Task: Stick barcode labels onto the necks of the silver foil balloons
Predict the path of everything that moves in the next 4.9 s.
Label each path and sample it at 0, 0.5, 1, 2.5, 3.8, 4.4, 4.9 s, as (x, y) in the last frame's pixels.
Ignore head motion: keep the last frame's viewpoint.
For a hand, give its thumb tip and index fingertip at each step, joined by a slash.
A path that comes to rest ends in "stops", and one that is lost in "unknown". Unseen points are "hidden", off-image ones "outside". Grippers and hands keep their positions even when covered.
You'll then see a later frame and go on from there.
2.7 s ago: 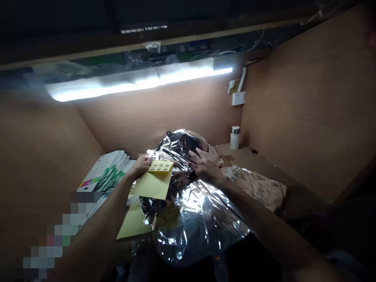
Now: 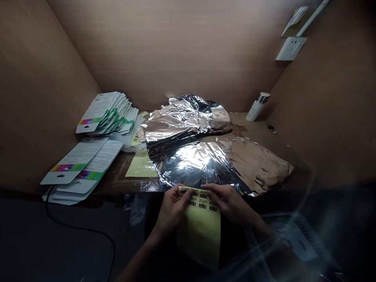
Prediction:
yellow barcode label sheet: (199, 226) (191, 238) (174, 246) (181, 233) (182, 243) (174, 238) (173, 233)
silver foil balloon: (220, 164) (220, 164) (220, 164) hidden (188, 122) stops
left hand: (193, 190)/(191, 196) (189, 197)/(188, 203) (186, 203)/(188, 208) (195, 201)/(204, 199) (177, 195)/(173, 205) (180, 195)/(177, 203) (186, 203)/(186, 206)
right hand: (208, 194)/(203, 194) (217, 190)/(215, 191) (213, 194)/(220, 191) unknown

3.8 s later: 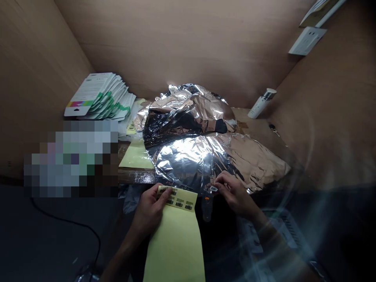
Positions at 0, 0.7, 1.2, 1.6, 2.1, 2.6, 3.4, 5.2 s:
yellow barcode label sheet: (175, 237) (167, 232) (167, 226) (166, 231) (178, 216) (183, 218) (193, 222) hidden
silver foil balloon: (214, 163) (214, 163) (214, 163) (214, 163) (216, 155) (207, 139) (193, 113) hidden
silver foil balloon: hidden hidden hidden hidden hidden (216, 164) (216, 164) (192, 108)
left hand: (173, 189)/(168, 199) (176, 190)/(172, 197) (181, 197)/(182, 199) (182, 195)/(181, 198) (188, 197)/(198, 188) (196, 203)/(202, 203) (191, 182)/(190, 196) (200, 201)/(204, 198)
right hand: (216, 185)/(215, 189) (213, 185)/(216, 186) (248, 245)/(233, 226) (213, 191)/(215, 185) (219, 177)/(227, 181) unknown

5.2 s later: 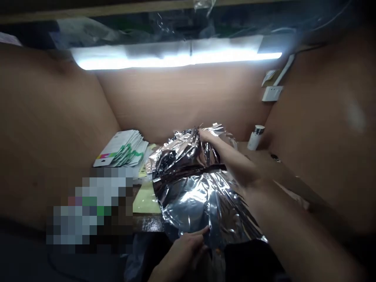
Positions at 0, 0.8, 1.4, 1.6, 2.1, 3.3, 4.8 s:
yellow barcode label sheet: hidden (191, 265) (185, 274) (186, 273) (183, 274) (179, 266) (191, 278)
silver foil balloon: (211, 208) (211, 208) (211, 208) (211, 208) (209, 203) (188, 157) (191, 157)
left hand: (210, 251)/(215, 248) (188, 218)/(190, 238) (185, 241)/(191, 256) (188, 239)/(194, 253) (187, 239)/(192, 253) (173, 220)/(175, 239) (190, 258)/(191, 267)
right hand: (196, 141)/(197, 135) (199, 227)/(190, 219) (216, 235)/(218, 239) (212, 235)/(216, 239) (222, 231)/(228, 234) (170, 179)/(171, 161) (215, 241)/(213, 242)

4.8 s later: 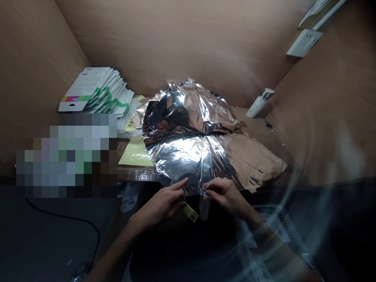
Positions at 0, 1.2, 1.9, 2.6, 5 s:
yellow barcode label sheet: (183, 215) (187, 214) (200, 220) (187, 210) (210, 217)
silver foil balloon: (213, 162) (213, 157) (190, 110) (189, 103) (189, 103)
silver foil balloon: hidden hidden (203, 163) (203, 163) (208, 153)
left hand: (183, 202)/(184, 208) (186, 201)/(188, 206) (196, 207)/(198, 206) (188, 176)/(185, 183) (209, 208)/(210, 209)
right hand: (206, 190)/(204, 191) (214, 180)/(221, 186) (189, 93)/(191, 86) (209, 190)/(200, 187) (227, 173)/(229, 175)

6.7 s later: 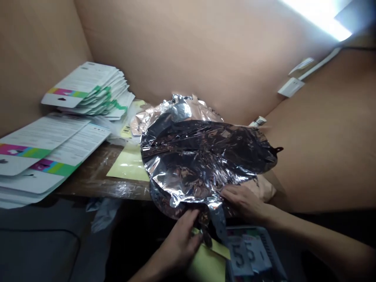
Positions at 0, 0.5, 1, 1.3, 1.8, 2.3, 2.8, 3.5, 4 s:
yellow barcode label sheet: (209, 261) (208, 245) (199, 242) (191, 240) (205, 238) (197, 239) (191, 255) (184, 244) (221, 268)
silver foil balloon: (209, 161) (199, 143) (189, 125) (194, 124) stops
left hand: (199, 239)/(201, 210) (200, 242)/(203, 213) (193, 245)/(194, 220) (189, 199)/(182, 186) (202, 203)/(198, 214) (185, 212)/(182, 223) (188, 232)/(187, 242) (185, 223)/(182, 232) (214, 220)/(213, 228)

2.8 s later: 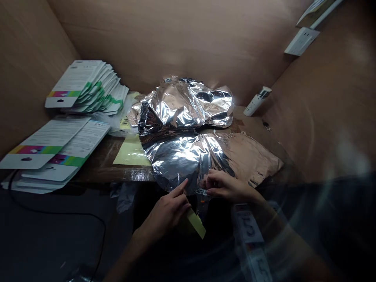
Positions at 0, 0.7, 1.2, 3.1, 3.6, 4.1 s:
yellow barcode label sheet: (191, 222) (184, 213) (216, 230) hidden hidden (181, 223)
silver foil balloon: (210, 161) (210, 159) (211, 157) (169, 105) stops
left hand: (188, 204)/(188, 212) (184, 196)/(183, 204) (210, 192)/(211, 199) unknown
right hand: (207, 192)/(212, 191) (207, 183)/(210, 183) (213, 176)/(219, 182) unknown

